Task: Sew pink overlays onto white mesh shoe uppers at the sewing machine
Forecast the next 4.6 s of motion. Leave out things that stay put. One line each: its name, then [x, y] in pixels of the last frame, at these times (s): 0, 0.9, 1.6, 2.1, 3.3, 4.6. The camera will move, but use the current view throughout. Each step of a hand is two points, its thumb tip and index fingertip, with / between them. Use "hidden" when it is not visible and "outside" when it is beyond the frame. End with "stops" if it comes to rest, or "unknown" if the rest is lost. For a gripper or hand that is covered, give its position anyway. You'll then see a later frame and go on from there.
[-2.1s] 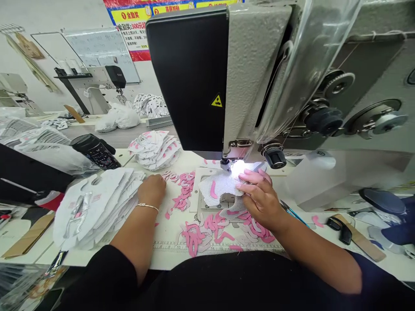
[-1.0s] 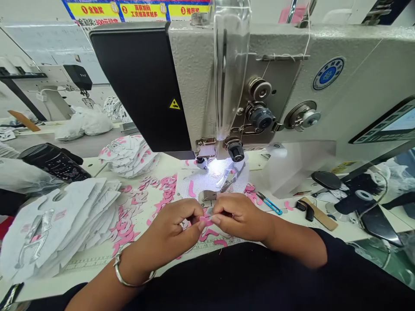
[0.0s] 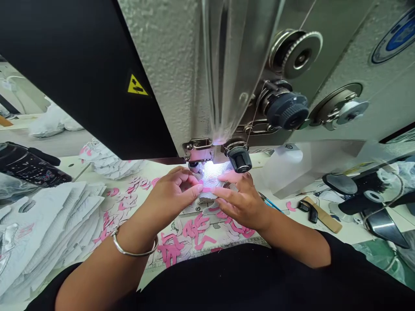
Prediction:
white mesh shoe upper: [211, 181] [204, 184] [204, 184] [205, 182] [201, 182] [202, 202]
curved pink overlay: [207, 190] [202, 183] [205, 179] [206, 179] hidden hidden
left hand: [203, 186]/[197, 189] [205, 177]/[198, 173] [208, 177]/[202, 178] [205, 176]/[196, 175] [193, 180]/[186, 170] [193, 167]/[189, 169]
right hand: [220, 196]/[213, 192] [221, 187]/[210, 186] [222, 182]/[211, 182] [222, 183]/[210, 181] [218, 182]/[210, 178] [212, 194]/[203, 181]

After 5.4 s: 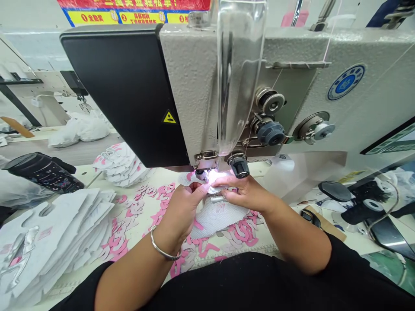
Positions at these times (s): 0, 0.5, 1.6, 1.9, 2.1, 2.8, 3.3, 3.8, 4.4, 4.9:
left hand: [210, 184]/[206, 194] [209, 183]/[205, 188] [208, 185]/[210, 186] [208, 184]/[210, 185] [208, 184]/[208, 183] [207, 184]/[206, 183] [206, 184]/[205, 183] [206, 183]/[205, 182] [204, 183]/[202, 183] [199, 203]/[189, 209]
right hand: [224, 191]/[212, 185] [221, 194]/[210, 185] [217, 199]/[210, 185] [217, 197]/[210, 184] [218, 196]/[210, 185] [218, 196]/[209, 186] [217, 194]/[211, 185] [218, 193]/[211, 184] stops

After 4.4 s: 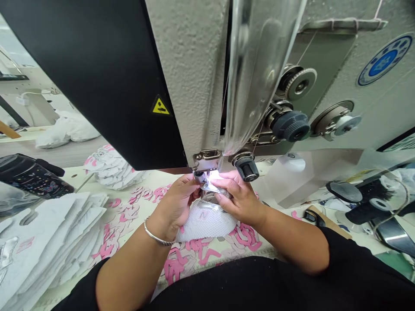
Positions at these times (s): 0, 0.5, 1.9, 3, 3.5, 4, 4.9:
white mesh shoe upper: [207, 213] [207, 215] [215, 195] [213, 196] [213, 194] [214, 197] [214, 198]
curved pink overlay: hidden hidden hidden [196, 197] [206, 191] [208, 192] [210, 195]
left hand: [204, 185]/[202, 185] [199, 208]/[188, 214] [160, 212]/[158, 212] [201, 196]/[193, 193] [207, 188]/[202, 187] [209, 190]/[203, 192] [210, 190]/[204, 194]
right hand: [219, 195]/[213, 184] [219, 193]/[213, 181] [239, 210]/[229, 209] [230, 206]/[218, 202] [226, 205]/[216, 197] [226, 207]/[216, 200] [225, 202]/[214, 200]

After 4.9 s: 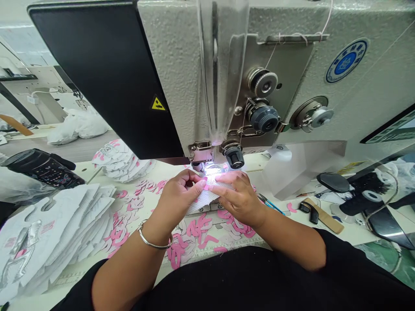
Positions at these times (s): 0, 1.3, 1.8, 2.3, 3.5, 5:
white mesh shoe upper: [210, 187] [208, 189] [209, 190] [209, 189] [208, 188] [207, 175]
left hand: [206, 180]/[201, 184] [208, 176]/[204, 174] [209, 177]/[204, 174] [209, 177]/[206, 172] [207, 179]/[201, 185] [193, 177]/[192, 184]
right hand: [221, 191]/[210, 189] [222, 180]/[211, 182] [221, 180]/[213, 183] [221, 180]/[212, 183] [224, 180]/[212, 179] [219, 192]/[206, 180]

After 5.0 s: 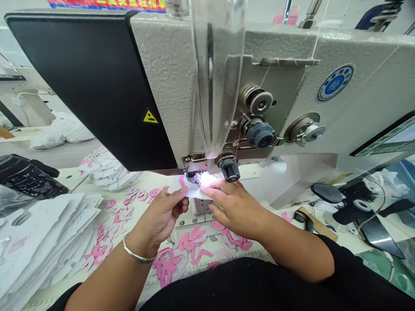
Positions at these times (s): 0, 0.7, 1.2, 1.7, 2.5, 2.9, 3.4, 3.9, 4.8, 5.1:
white mesh shoe upper: [202, 186] [200, 187] [200, 186] [196, 189] [195, 190] [195, 189] [197, 186] [208, 186] [212, 188] [211, 190]
left hand: [188, 188]/[186, 194] [189, 190]/[186, 202] [189, 190]/[185, 202] [191, 195]/[189, 201] [193, 199]/[193, 202] [192, 197]/[191, 205] [189, 191]/[186, 204] [186, 185]/[181, 193] [188, 192]/[188, 200] [192, 196]/[191, 202]
right hand: [214, 204]/[201, 191] [212, 203]/[200, 190] [215, 200]/[200, 189] [215, 194]/[202, 191] [215, 193]/[204, 190] [215, 194]/[204, 190] [216, 196]/[202, 190] [207, 207]/[198, 188] [208, 210]/[195, 203] [210, 210]/[195, 204]

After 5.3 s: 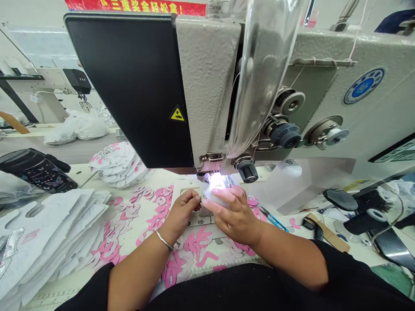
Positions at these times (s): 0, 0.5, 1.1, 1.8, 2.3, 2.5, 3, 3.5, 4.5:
white mesh shoe upper: [219, 191] [208, 187] [206, 214] [212, 215] [211, 219] [211, 219] [218, 222] [219, 214] [220, 213]
curved pink overlay: hidden hidden [204, 228] [214, 236] [218, 240] [218, 239] [234, 232] [232, 224] [234, 223]
curved pink overlay: hidden [201, 184] [184, 196] [191, 204] [191, 213] [191, 213] [203, 227] [205, 224] [206, 224]
left hand: [201, 196]/[198, 203] [178, 181]/[185, 182] [180, 257]/[193, 248] [183, 204]/[189, 197] [182, 214]/[190, 207] [182, 214]/[190, 208] [194, 237]/[204, 236] unknown
right hand: [219, 210]/[205, 205] [224, 207]/[209, 204] [230, 200]/[217, 196] [234, 208]/[227, 202] [230, 206]/[226, 197] [230, 206]/[226, 197] [231, 201]/[227, 189] [234, 194]/[234, 174] [234, 194]/[230, 186]

